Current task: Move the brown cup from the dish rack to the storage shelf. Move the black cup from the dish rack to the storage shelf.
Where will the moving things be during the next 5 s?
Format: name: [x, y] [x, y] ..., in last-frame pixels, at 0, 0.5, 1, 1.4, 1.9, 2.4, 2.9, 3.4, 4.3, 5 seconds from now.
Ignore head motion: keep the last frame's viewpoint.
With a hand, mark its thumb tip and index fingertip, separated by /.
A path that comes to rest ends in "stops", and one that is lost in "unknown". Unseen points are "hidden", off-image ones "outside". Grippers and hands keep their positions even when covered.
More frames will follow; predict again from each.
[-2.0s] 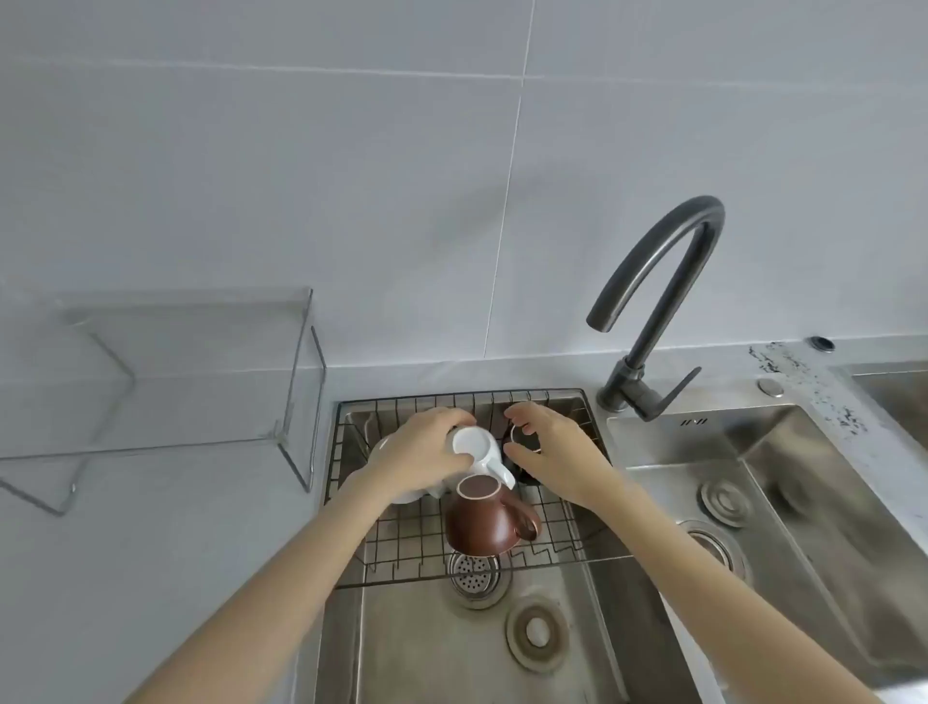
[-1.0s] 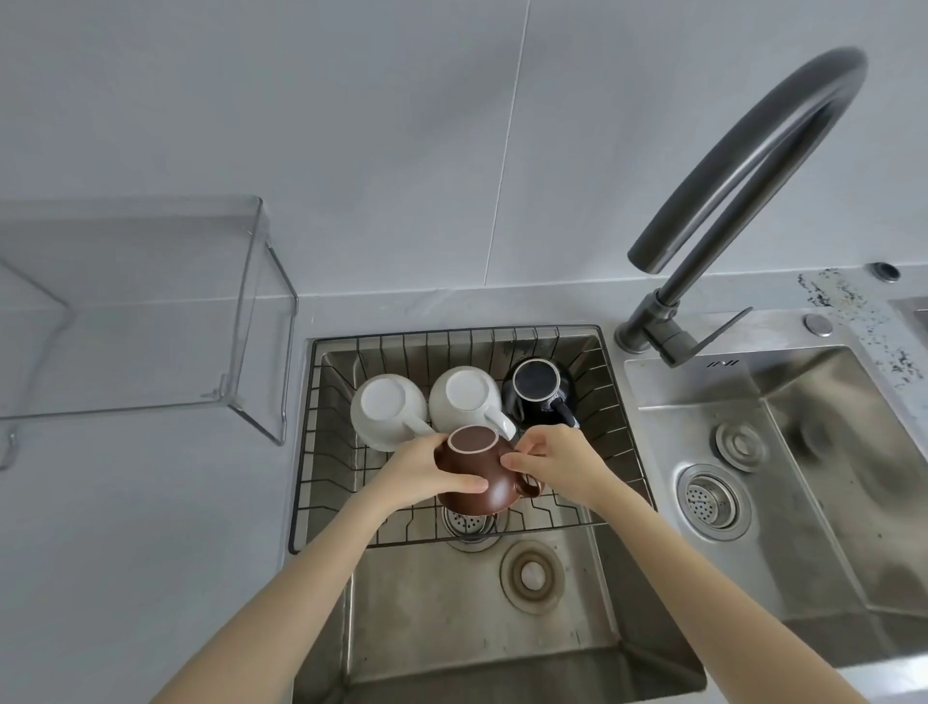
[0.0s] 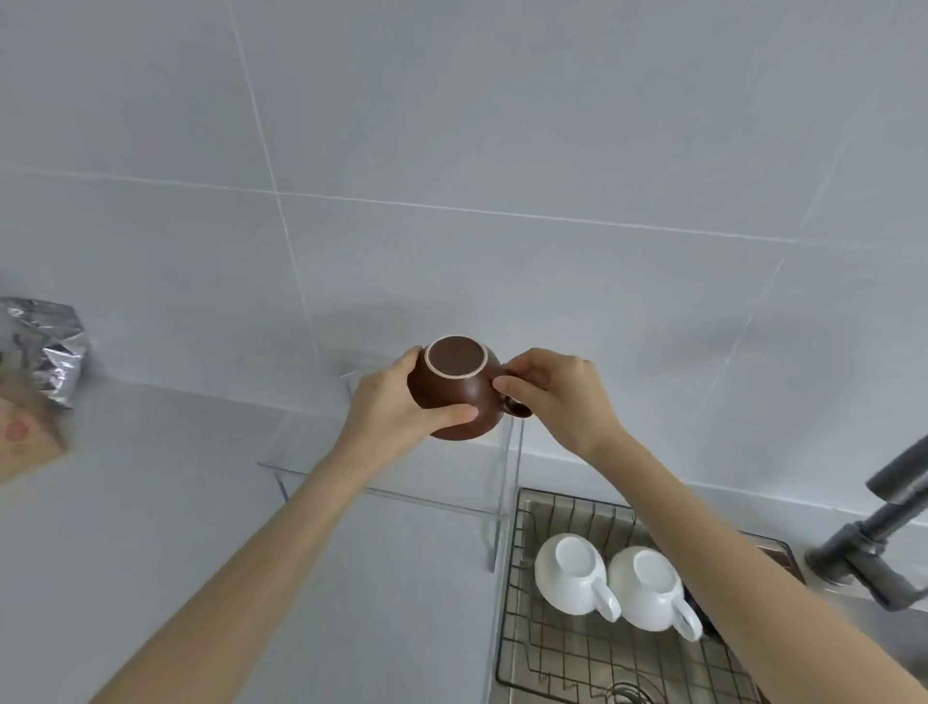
brown cup: [457, 386] [366, 371] [361, 378] stops
black cup: [699, 613] [699, 613] [699, 613] [699, 613] [699, 613] [699, 613] [699, 613] [720, 598] [730, 532] [443, 383]
left hand: [482, 414]/[451, 358] [378, 389]/[362, 346] [367, 392]/[354, 356] [366, 393]/[354, 357] [365, 393]/[354, 359] [501, 426]/[495, 390] [651, 583]/[645, 535] [727, 612]/[704, 552] [748, 549]/[723, 495] [461, 406]/[429, 352]
right hand: [501, 383]/[504, 383] [395, 369]/[399, 369] [385, 372]/[389, 375] [383, 373]/[387, 374] [394, 376]/[384, 370] [528, 389]/[514, 379] [720, 549]/[710, 535] [758, 619]/[760, 612] [789, 537]/[782, 541] [488, 377]/[482, 389]

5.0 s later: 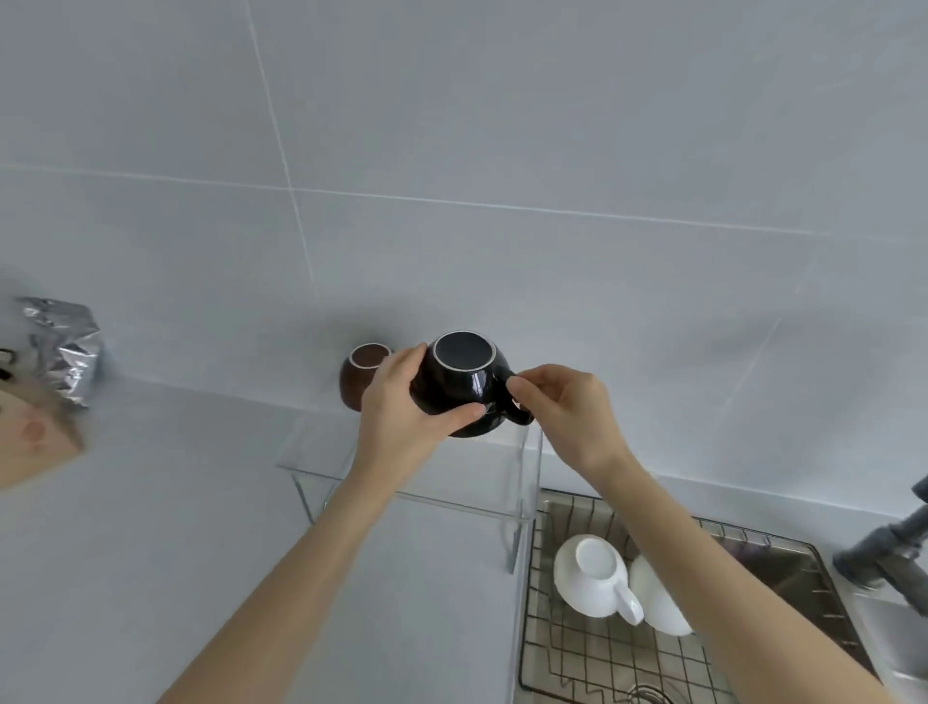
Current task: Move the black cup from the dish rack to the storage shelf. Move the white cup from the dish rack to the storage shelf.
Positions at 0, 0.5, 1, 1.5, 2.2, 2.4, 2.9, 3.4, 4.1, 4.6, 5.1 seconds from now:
black cup: [464, 383] [347, 422] [339, 436] [342, 436] [329, 437] stops
white cup: [592, 575] [592, 575] [592, 575] [592, 575] [592, 575] [592, 575] [598, 570] [593, 573] [625, 507] [543, 390] [480, 388]
left hand: [487, 409]/[452, 352] [356, 436]/[319, 392] [346, 451]/[303, 408] [347, 453]/[303, 409] [445, 438]/[423, 390] [569, 506]/[562, 457] [606, 596]/[597, 528] [596, 596]/[579, 526] [637, 534]/[610, 461] [554, 408]/[528, 347] [488, 403]/[469, 353]
right hand: [513, 378]/[507, 390] [379, 406]/[375, 414] [368, 423]/[364, 426] [370, 423]/[367, 428] [507, 399]/[498, 376] [610, 444]/[598, 432] [635, 583]/[632, 569] [625, 602]/[622, 597] [667, 531]/[664, 522] [580, 404]/[580, 403] [505, 396]/[507, 397]

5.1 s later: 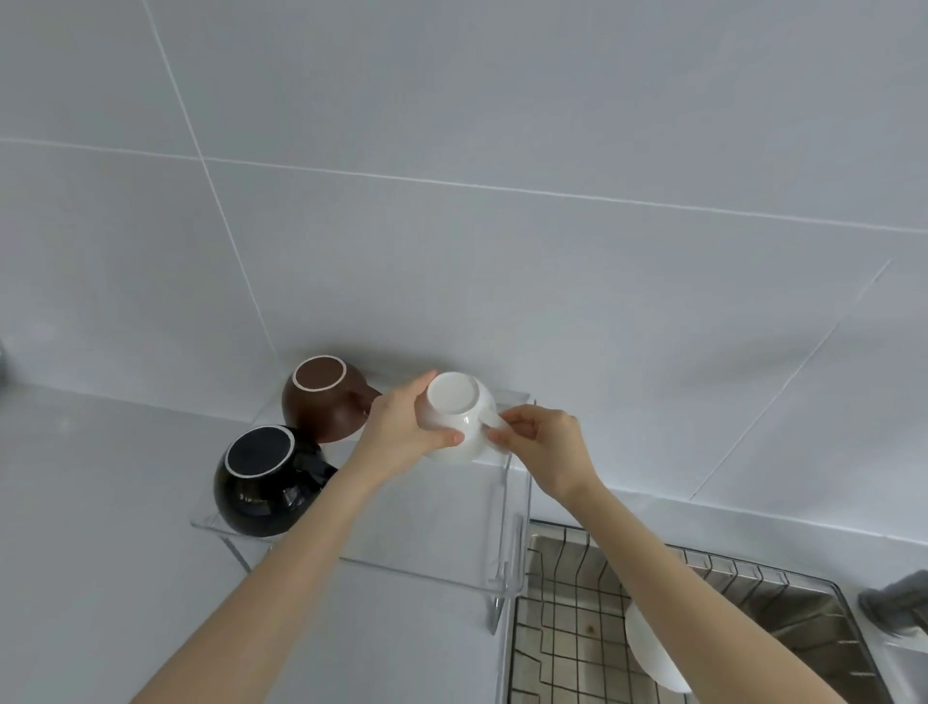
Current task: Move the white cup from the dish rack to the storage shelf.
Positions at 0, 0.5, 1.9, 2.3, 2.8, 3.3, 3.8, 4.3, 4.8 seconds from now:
white cup: [657, 646] [657, 646] [685, 642] [680, 639] [690, 599] [582, 498] [439, 490] [437, 511] [434, 508]
left hand: [465, 438]/[443, 372] [463, 437]/[437, 376] [700, 690]/[684, 598] [690, 681]/[683, 594] [700, 648]/[689, 548] [595, 555]/[573, 441] [439, 537]/[427, 437] [440, 557]/[419, 455] [434, 561]/[412, 458]
right hand: [487, 428]/[490, 428] [489, 431]/[491, 431] [736, 692]/[734, 665] [722, 680]/[720, 670] [741, 643]/[739, 630] [643, 544]/[644, 535] [476, 516]/[481, 516] [474, 536]/[478, 535] [492, 532]/[485, 506]

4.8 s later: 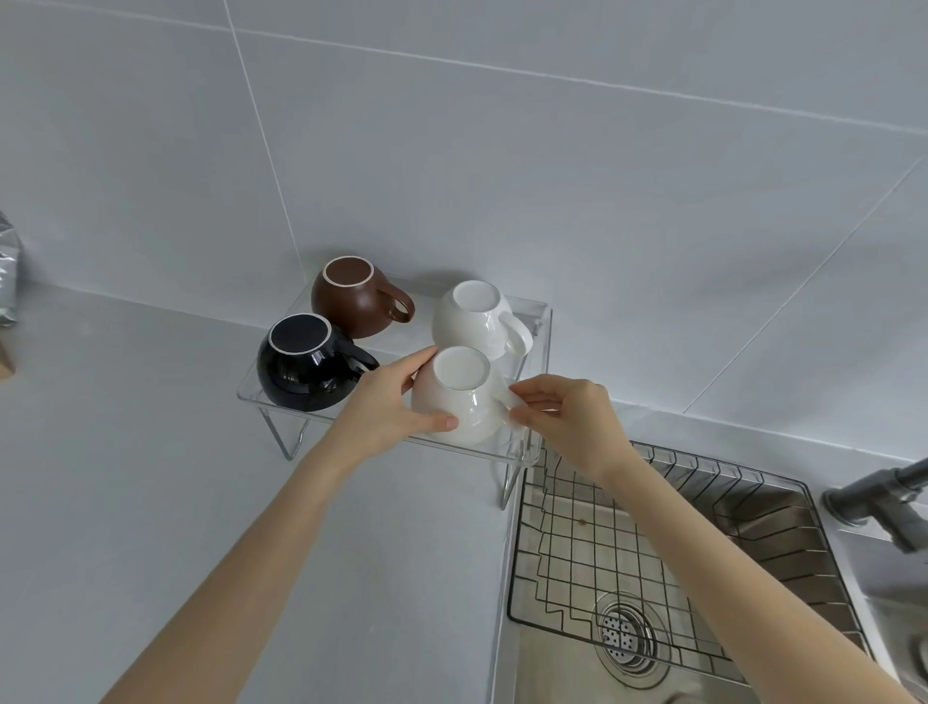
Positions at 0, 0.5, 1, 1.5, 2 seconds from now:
left hand: [463, 430]/[441, 348] [462, 420]/[438, 349] [460, 332]/[440, 294] [487, 323]/[472, 298] [495, 321]/[473, 307]
right hand: [514, 409]/[508, 389] [517, 400]/[509, 379] [539, 338]/[535, 320] [530, 331]/[521, 321] [537, 324]/[524, 317]

